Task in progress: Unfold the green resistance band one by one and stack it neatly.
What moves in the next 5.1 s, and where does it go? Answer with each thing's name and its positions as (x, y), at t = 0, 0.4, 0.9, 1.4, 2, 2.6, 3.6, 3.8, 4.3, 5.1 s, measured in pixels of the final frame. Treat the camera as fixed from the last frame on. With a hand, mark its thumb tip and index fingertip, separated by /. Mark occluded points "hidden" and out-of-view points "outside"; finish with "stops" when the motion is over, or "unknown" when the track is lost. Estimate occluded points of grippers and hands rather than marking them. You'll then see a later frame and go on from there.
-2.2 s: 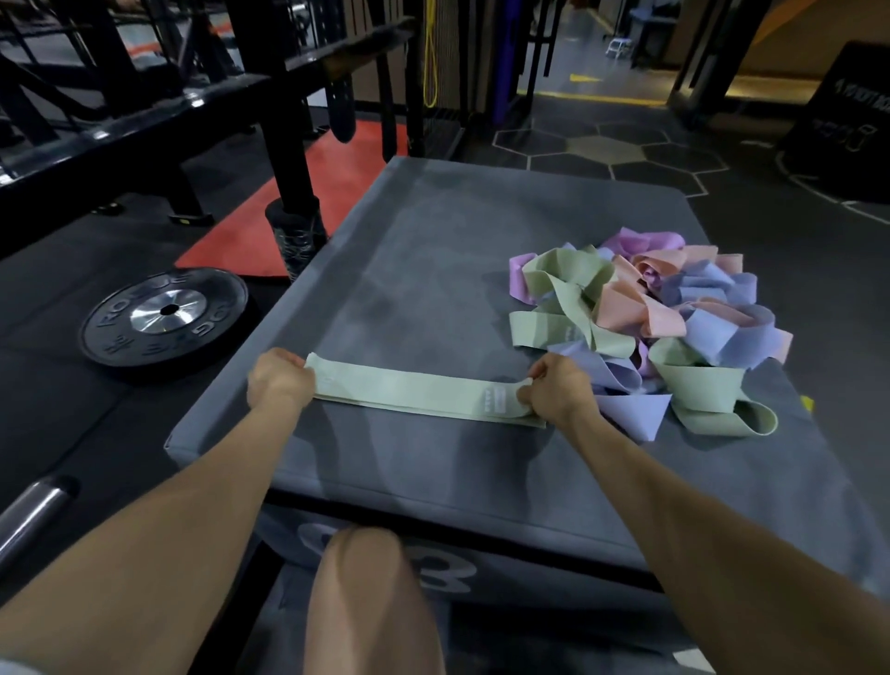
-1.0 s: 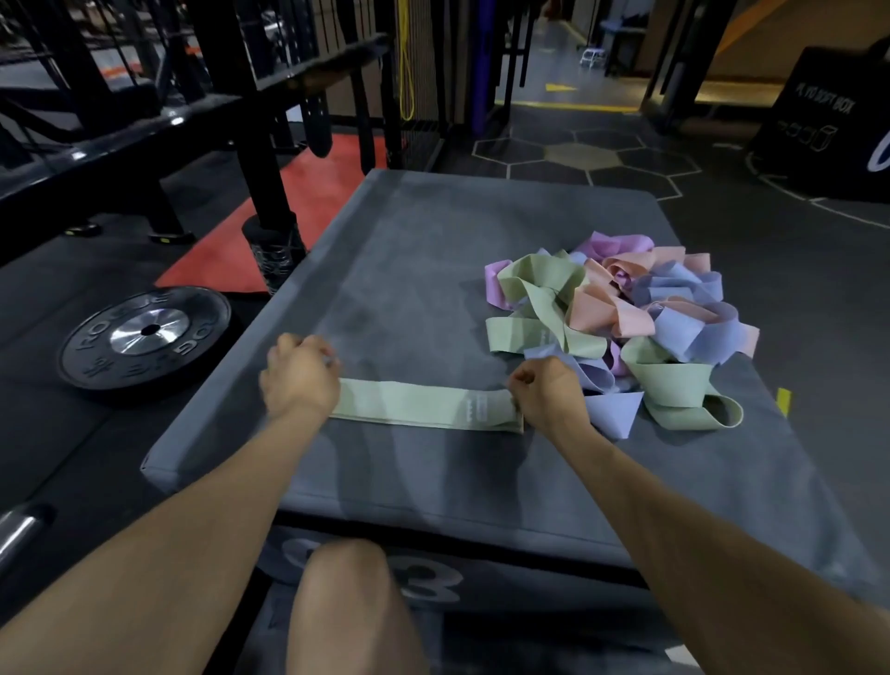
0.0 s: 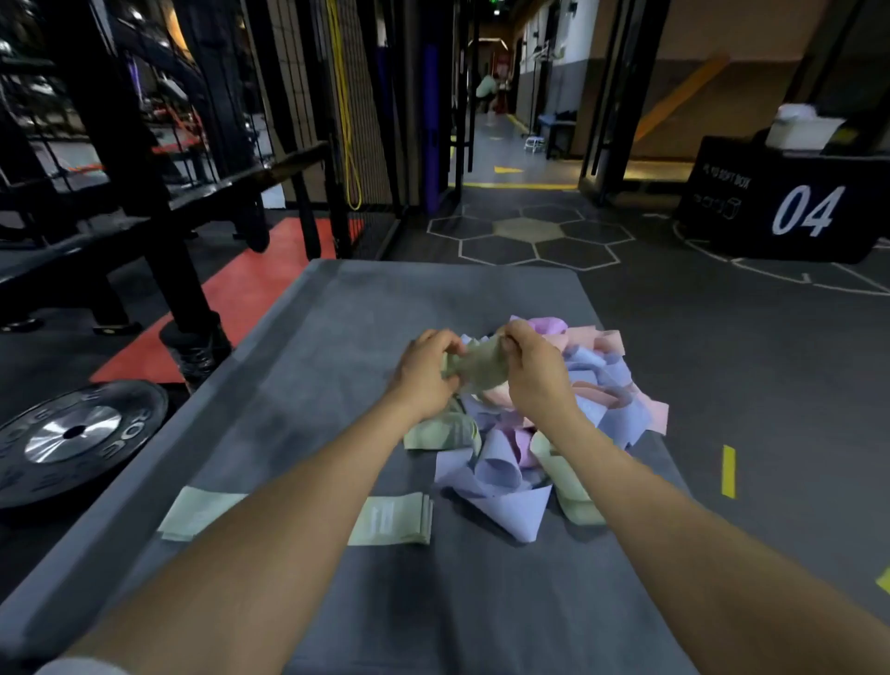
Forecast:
green resistance band: (480, 365) (445, 334) (446, 341) (437, 376) (402, 392) (371, 421) (344, 494) (323, 487) (296, 501) (290, 521)
left hand: (456, 376)/(463, 355) (450, 289)/(453, 287) (455, 315)/(467, 310) (412, 372)/(411, 389) (379, 371)/(358, 373) (322, 442)/(324, 436) (238, 470)/(234, 464) (206, 469)/(207, 462) (177, 486)/(180, 473) (178, 493)/(179, 484)
right hand: (507, 339)/(495, 341) (514, 253)/(502, 269) (490, 247)/(471, 254) (550, 310)/(541, 320) (478, 399)/(477, 376) (481, 397)/(490, 398) (462, 459)/(461, 457) (453, 451)/(454, 445) (422, 483)/(433, 487) (417, 497)/(426, 507)

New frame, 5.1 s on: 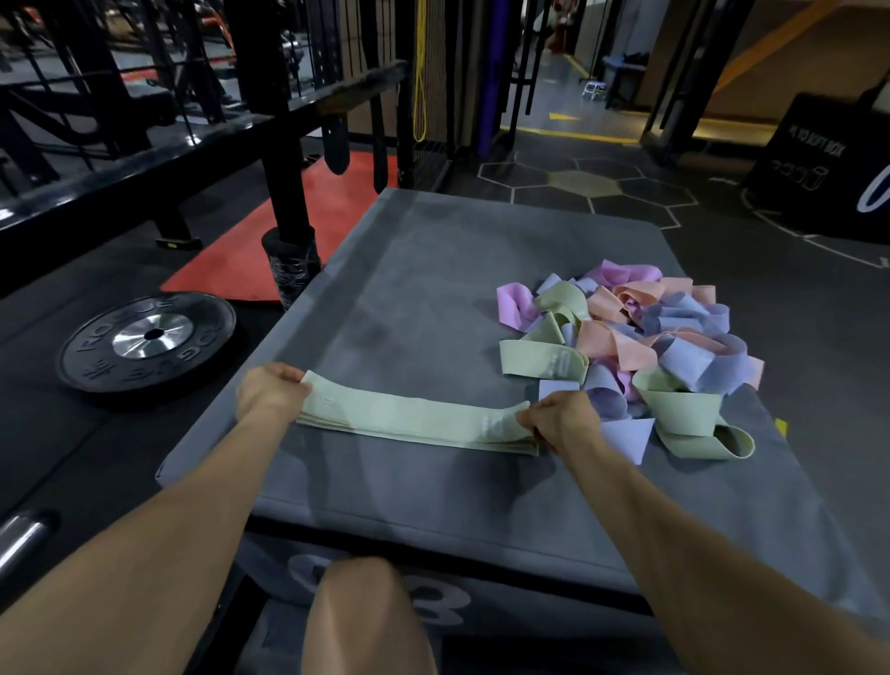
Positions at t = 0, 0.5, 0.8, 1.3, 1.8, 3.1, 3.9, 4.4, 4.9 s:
green resistance band: (542, 356) (542, 356) (542, 356) (542, 356) (550, 357) (631, 458) (620, 520) stops
left hand: (303, 384)/(300, 376) (304, 396)/(297, 389) (319, 391)/(331, 385) (414, 358)/(418, 345) (515, 355)/(516, 341) (573, 449)/(548, 448) (488, 492)/(490, 479) (510, 477)/(530, 454) (512, 490)/(520, 485)
right hand: (523, 414)/(530, 424) (531, 417)/(543, 406) (533, 419)/(519, 420) (579, 371)/(573, 366) (591, 358)/(593, 360) (764, 447)/(753, 444) (763, 515)/(780, 539) (754, 521)/(735, 490) (751, 534)/(722, 522)

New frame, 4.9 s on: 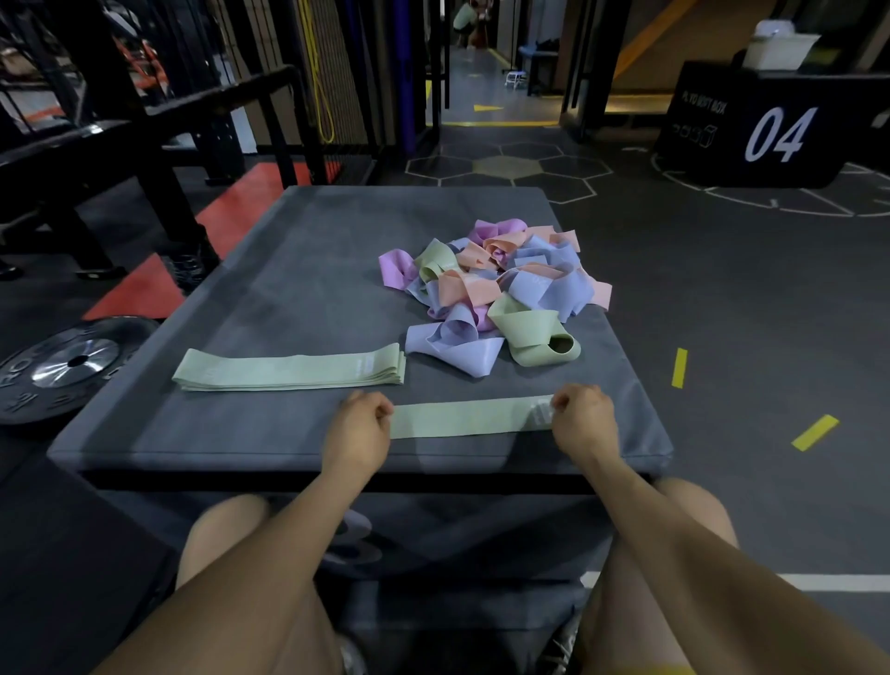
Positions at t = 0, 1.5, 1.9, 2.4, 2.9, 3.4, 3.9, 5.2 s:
green resistance band: (467, 416) (247, 329) (232, 331) (228, 335) (215, 328) (193, 317) (276, 294) (276, 294)
green resistance band: (534, 333) (534, 333) (534, 333) (534, 333) (534, 333) (534, 333) (515, 324) (492, 289)
left hand: (377, 413)/(387, 409) (180, 347)/(178, 344) (175, 357)/(180, 355) (187, 368)/(184, 366) (192, 370)/(185, 361) (198, 347)/(207, 332) (430, 320)/(432, 310) (462, 221)/(486, 210)
right hand: (573, 412)/(556, 409) (408, 343)/(404, 345) (403, 345)/(400, 350) (404, 359)/(408, 361) (408, 359)/(406, 355) (402, 344)/(395, 349) (534, 328)/(526, 323) (581, 247)/(562, 239)

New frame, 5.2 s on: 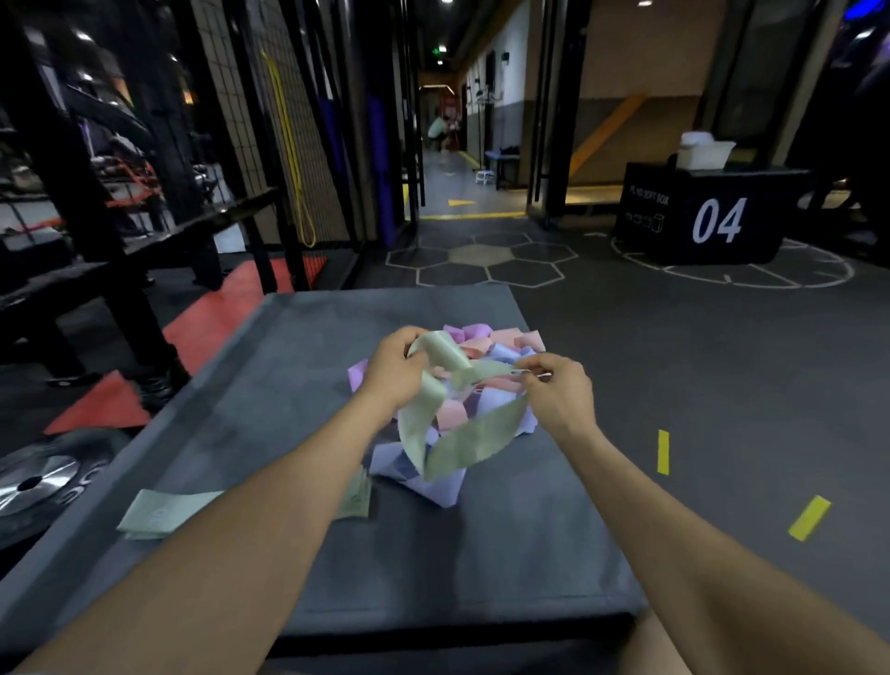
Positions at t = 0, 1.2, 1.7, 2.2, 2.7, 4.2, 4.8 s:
green resistance band: (452, 418) (352, 464) (389, 454) (387, 418) (376, 431) (274, 446) (230, 500)
left hand: (418, 355)/(439, 346) (351, 378)/(354, 369) (395, 378)/(398, 374) (414, 373)/(419, 380) (387, 407)/(365, 432) (245, 389)/(238, 388) (149, 493)/(135, 485)
right hand: (533, 375)/(516, 366) (416, 397)/(426, 370) (439, 352)/(440, 376) (448, 321)/(447, 337) (468, 347)/(461, 370) (342, 456)/(367, 469) (336, 464)/(348, 476)

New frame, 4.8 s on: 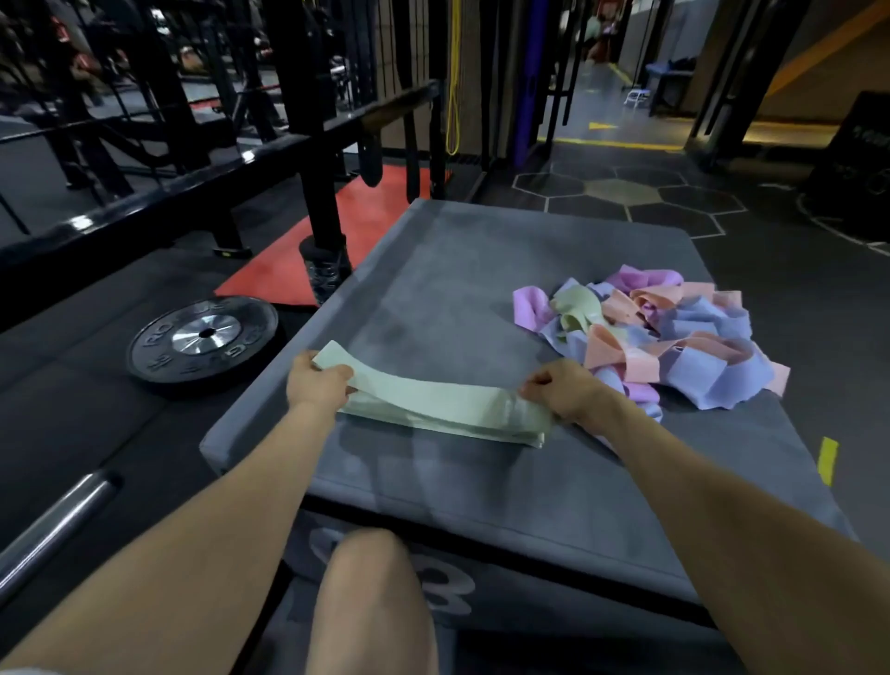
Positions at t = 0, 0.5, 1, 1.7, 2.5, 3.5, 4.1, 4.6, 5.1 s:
green resistance band: (576, 306) (576, 306) (576, 306) (576, 306) (576, 306) (596, 309) (611, 274) (632, 258) (593, 322)
left hand: (344, 370)/(331, 359) (325, 379)/(327, 380) (316, 379)/(318, 373) (362, 377)/(375, 371) (504, 325)/(509, 321) (586, 311)/(589, 316) (605, 239)/(610, 232) (657, 137)/(648, 179) (589, 201)/(613, 197)
right hand: (521, 388)/(530, 403) (534, 388)/(534, 394) (543, 390)/(542, 390) (532, 397)/(520, 392) (613, 337)/(605, 337) (634, 331)/(624, 323) (634, 243)/(628, 242) (646, 190)/(653, 216) (614, 260)/(588, 225)

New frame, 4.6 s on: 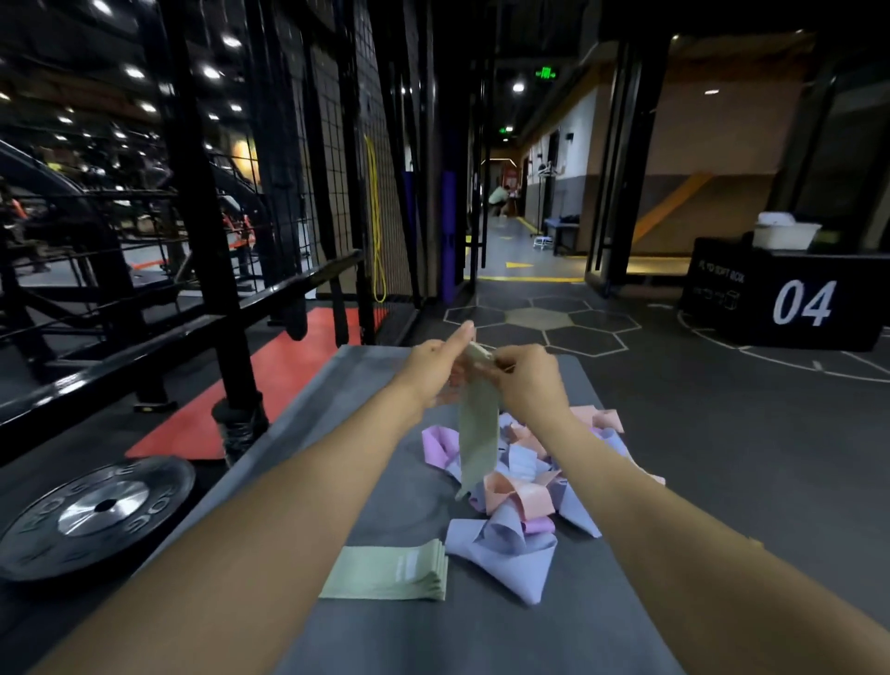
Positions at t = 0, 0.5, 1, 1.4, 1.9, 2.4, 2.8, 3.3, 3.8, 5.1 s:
green resistance band: (477, 418) (445, 480) (443, 506) (449, 543) (437, 549) (415, 532) (395, 538) (409, 529) (428, 546) (323, 524)
left hand: (474, 328)/(475, 357) (422, 383)/(433, 383) (354, 444)/(361, 448) (330, 489)/(341, 494) (317, 516)/(323, 513) (297, 518)/(297, 508) (277, 526)/(279, 522) (289, 516)/(295, 508) (433, 530)/(430, 484) (250, 502)/(227, 485)
right hand: (479, 363)/(485, 384) (452, 427)/(433, 397) (437, 519)/(472, 525) (481, 569)/(520, 567) (530, 567)/(535, 576) (528, 534)/(542, 542) (507, 533)/(518, 537) (522, 517)/(521, 519) (484, 479)/(478, 477) (416, 554)/(423, 552)

